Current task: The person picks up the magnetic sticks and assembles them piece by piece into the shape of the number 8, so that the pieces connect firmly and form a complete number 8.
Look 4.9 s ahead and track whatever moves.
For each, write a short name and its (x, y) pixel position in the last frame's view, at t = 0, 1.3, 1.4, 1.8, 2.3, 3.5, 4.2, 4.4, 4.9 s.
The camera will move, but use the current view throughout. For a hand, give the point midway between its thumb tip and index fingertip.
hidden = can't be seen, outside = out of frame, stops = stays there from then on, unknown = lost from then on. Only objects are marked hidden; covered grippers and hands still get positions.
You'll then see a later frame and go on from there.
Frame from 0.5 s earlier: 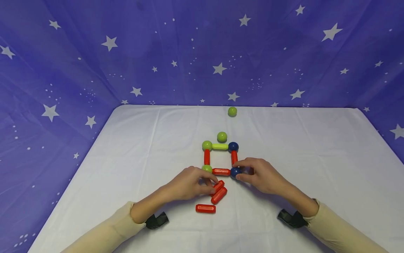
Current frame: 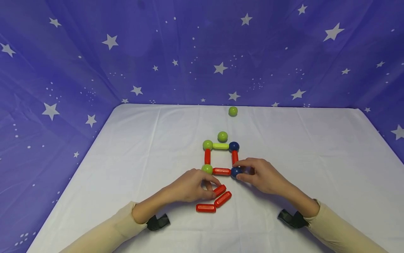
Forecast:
red magnetic stick: (218, 191) (203, 185) (204, 185) stops
left hand: (216, 194) (201, 184) (202, 185) (206, 186) (207, 183) (208, 187) (202, 173) (203, 150) (221, 133)

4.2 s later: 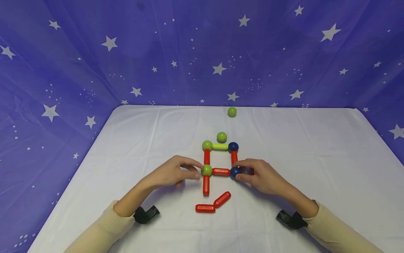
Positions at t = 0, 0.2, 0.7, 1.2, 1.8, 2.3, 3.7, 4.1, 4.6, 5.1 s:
green magnetic ball: (222, 137) (222, 137) (222, 137) (223, 136) (222, 136) (212, 144) (205, 201) stops
left hand: (201, 173) (202, 150) (220, 133) (222, 134) (222, 135) (211, 144) (204, 202) stops

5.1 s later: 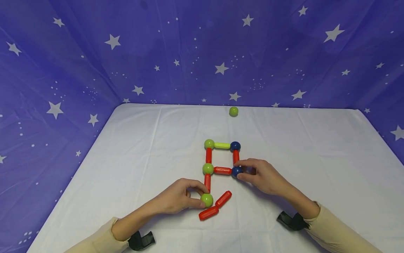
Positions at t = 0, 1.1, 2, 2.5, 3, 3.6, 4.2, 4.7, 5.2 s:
right hand: (235, 173) (228, 192) (226, 204) (227, 203) (226, 200) (224, 203) (224, 204) (224, 204) (228, 187)

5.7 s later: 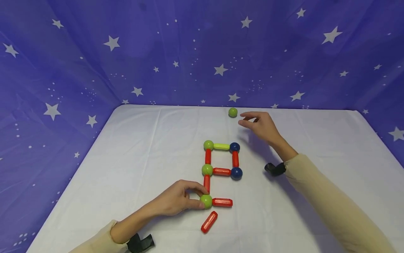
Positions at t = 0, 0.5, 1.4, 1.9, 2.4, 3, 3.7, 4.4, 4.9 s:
green magnetic ball: (233, 112) (233, 112) (232, 113) (234, 121) (240, 159) (239, 196) (238, 202) stops
right hand: (239, 120) (234, 110) (233, 112) (234, 121) (242, 162) (239, 199) (238, 206) (238, 208) (229, 215)

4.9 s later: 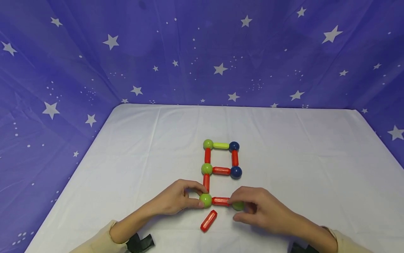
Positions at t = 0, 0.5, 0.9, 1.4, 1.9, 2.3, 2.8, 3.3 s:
red magnetic stick: (209, 221) (210, 225) (211, 227) (217, 220) (242, 193) (249, 182) (246, 183) (241, 186)
right hand: (229, 214) (210, 228) (210, 230) (216, 224) (243, 198) (249, 185) (245, 188) (238, 191)

